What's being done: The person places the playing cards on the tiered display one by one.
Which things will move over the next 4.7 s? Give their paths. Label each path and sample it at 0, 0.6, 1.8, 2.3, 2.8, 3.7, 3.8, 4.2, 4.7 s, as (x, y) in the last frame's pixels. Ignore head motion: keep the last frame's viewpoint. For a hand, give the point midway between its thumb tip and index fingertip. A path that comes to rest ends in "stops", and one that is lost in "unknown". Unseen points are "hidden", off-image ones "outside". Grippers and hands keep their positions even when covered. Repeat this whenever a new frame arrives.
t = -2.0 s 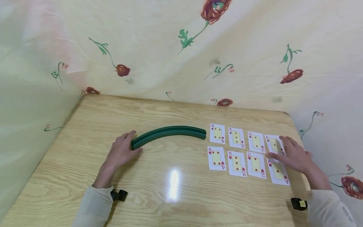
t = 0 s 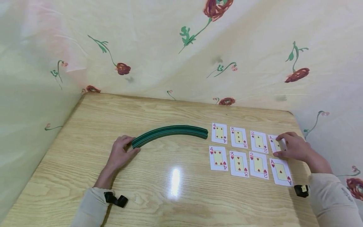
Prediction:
ace of diamonds playing card: (277, 145) (278, 145) (280, 145) (285, 146) (287, 148) (257, 128) (252, 126) (231, 123) (209, 121)
right hand: (281, 148) (282, 148) (285, 143) (291, 144) (300, 143) (271, 124) (266, 122) (243, 118) (220, 116)

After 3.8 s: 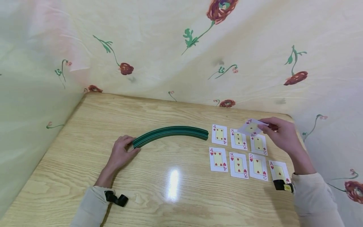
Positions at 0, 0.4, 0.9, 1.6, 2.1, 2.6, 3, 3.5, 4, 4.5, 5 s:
ace of diamonds playing card: (252, 127) (231, 124) (210, 122) (179, 123) (160, 125) (146, 128) (141, 130) stops
right hand: (265, 124) (243, 120) (221, 117) (188, 117) (168, 119) (153, 121) (147, 123) (147, 126) (157, 120) (182, 118) (215, 122)

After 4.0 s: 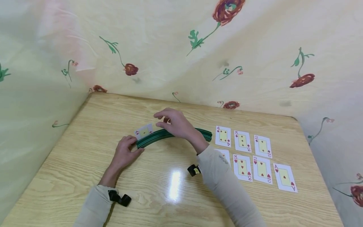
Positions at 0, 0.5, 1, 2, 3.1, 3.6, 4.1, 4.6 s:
right hand: (161, 121) (186, 119) (219, 124) (276, 150) (288, 175) (287, 179) stops

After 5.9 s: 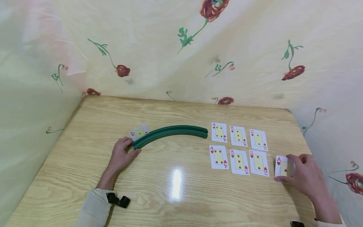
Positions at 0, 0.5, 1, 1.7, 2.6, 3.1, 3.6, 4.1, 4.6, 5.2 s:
ace of hearts playing card: (285, 169) (287, 172) (289, 174) (287, 161) (253, 141) (234, 140) (214, 140) (196, 141) (178, 133) (160, 131)
right hand: (288, 168) (296, 166) (303, 167) (304, 159) (269, 140) (247, 138) (226, 137) (206, 136) (187, 128) (170, 125)

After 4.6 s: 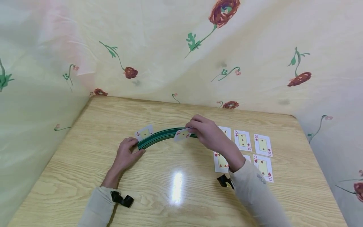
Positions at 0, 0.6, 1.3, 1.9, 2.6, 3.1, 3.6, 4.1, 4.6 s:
ace of hearts playing card: (184, 134) (166, 132) (151, 137) (148, 140) stops
right hand: (193, 130) (176, 127) (160, 132) (156, 135) (155, 137) (160, 131) (185, 126) (216, 124) (246, 127)

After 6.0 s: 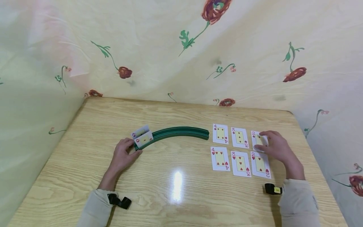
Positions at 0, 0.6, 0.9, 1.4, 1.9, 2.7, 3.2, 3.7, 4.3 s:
two of diamonds playing card: (260, 141) (260, 141) (259, 141) (259, 140) (261, 140) (263, 140) (263, 137) (254, 131) (238, 125)
right hand: (263, 141) (261, 144) (261, 144) (263, 139) (265, 139) (275, 134) (277, 132) (267, 126) (250, 120)

